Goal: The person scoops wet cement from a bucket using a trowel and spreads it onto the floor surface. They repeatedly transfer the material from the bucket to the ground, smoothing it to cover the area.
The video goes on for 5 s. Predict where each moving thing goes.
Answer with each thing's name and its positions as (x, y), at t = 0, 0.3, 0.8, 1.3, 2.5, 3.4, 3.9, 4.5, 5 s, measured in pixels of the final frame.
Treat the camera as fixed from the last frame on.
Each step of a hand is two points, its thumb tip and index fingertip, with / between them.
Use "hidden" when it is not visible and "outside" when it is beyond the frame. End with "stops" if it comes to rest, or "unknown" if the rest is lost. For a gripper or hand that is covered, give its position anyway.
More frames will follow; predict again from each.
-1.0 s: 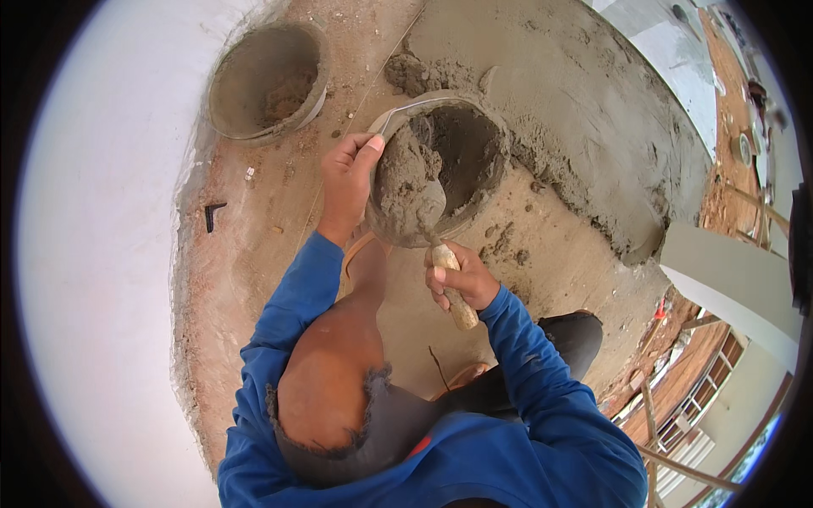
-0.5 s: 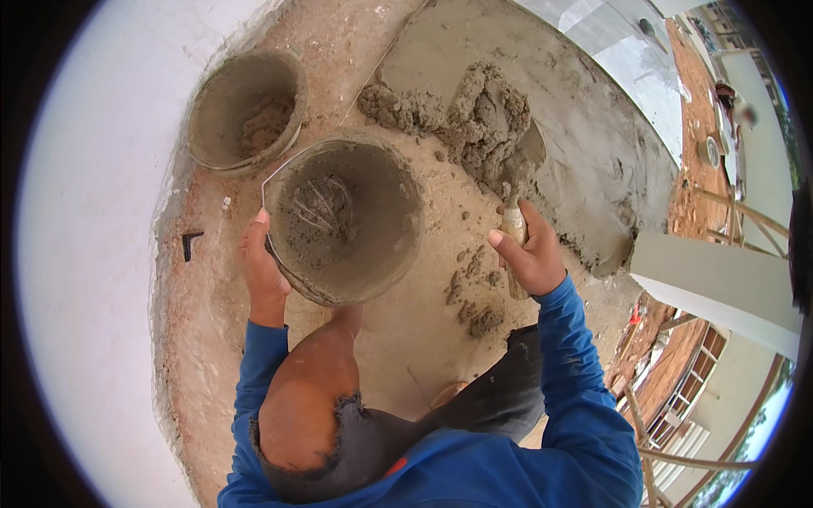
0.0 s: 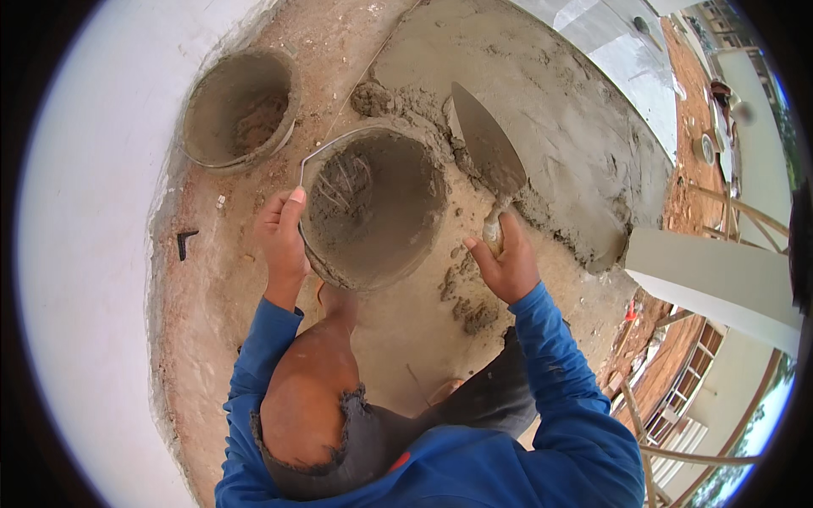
cement-coated bucket with wire handle: (373, 204) (400, 199) (404, 200) (415, 194) (421, 194) (406, 185) (425, 200) (419, 208) (401, 200)
trowel with wooden handle: (497, 184) (445, 217) (420, 179) (405, 223) (425, 226) (482, 210) (438, 207) (407, 252) (387, 243)
left hand: (291, 196)/(302, 196) (341, 165)/(349, 164) (353, 158)/(361, 161) (365, 153)/(371, 162) (398, 158)/(396, 167) (352, 141)/(357, 150) (415, 170)/(414, 173) (398, 193)/(398, 189) (337, 171)/(346, 173)
right hand: (469, 242)/(495, 231) (444, 259)/(462, 235) (444, 227)/(442, 197) (427, 271)/(431, 249) (446, 263)/(449, 243) (464, 264)/(486, 248) (429, 254)/(452, 236) (407, 267)/(423, 267) (385, 245)/(378, 262)

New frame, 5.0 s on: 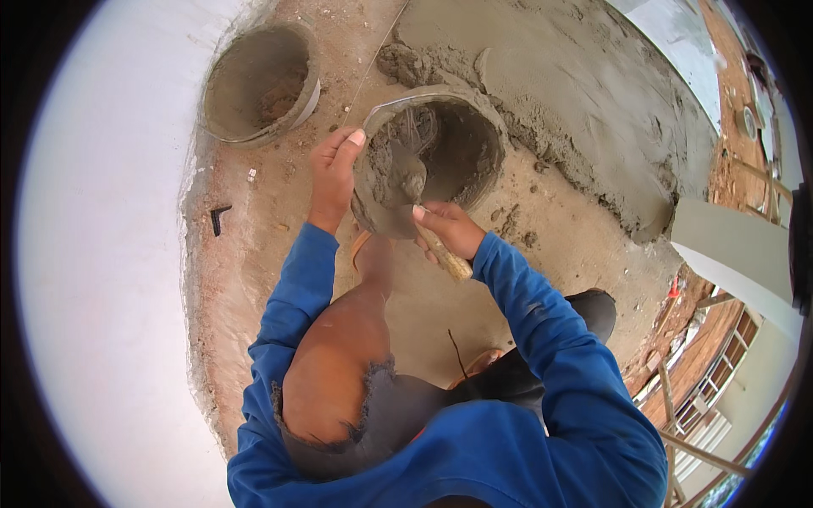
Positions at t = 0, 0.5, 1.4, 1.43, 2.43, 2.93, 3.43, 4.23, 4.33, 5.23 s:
cement-coated bucket with wire handle: (428, 160) (420, 144) (205, 100) (206, 98) (246, 94) (251, 96) (249, 100) (239, 105) (243, 100) (240, 87)
trowel with wooden handle: (418, 206) (448, 204) (484, 84) (478, 90) (451, 92) (488, 80) (519, 115) (547, 151) (588, 185) (651, 254)
left hand: (358, 134)/(368, 136) (333, 127)/(348, 141) (126, 192)/(141, 156) (129, 184)/(143, 152) (200, 148)/(207, 145) (218, 150)/(220, 153) (217, 152)/(221, 156) (213, 162)/(216, 159) (218, 157)/(218, 154) (245, 108)/(236, 91)
right hand: (415, 207)/(410, 226) (488, 220)/(448, 238) (468, 123)/(495, 115) (466, 125)/(491, 116) (476, 95)/(455, 107) (484, 88)/(485, 110) (522, 112)/(518, 127) (552, 140)/(544, 157) (593, 173)/(581, 186) (652, 253)/(635, 253)

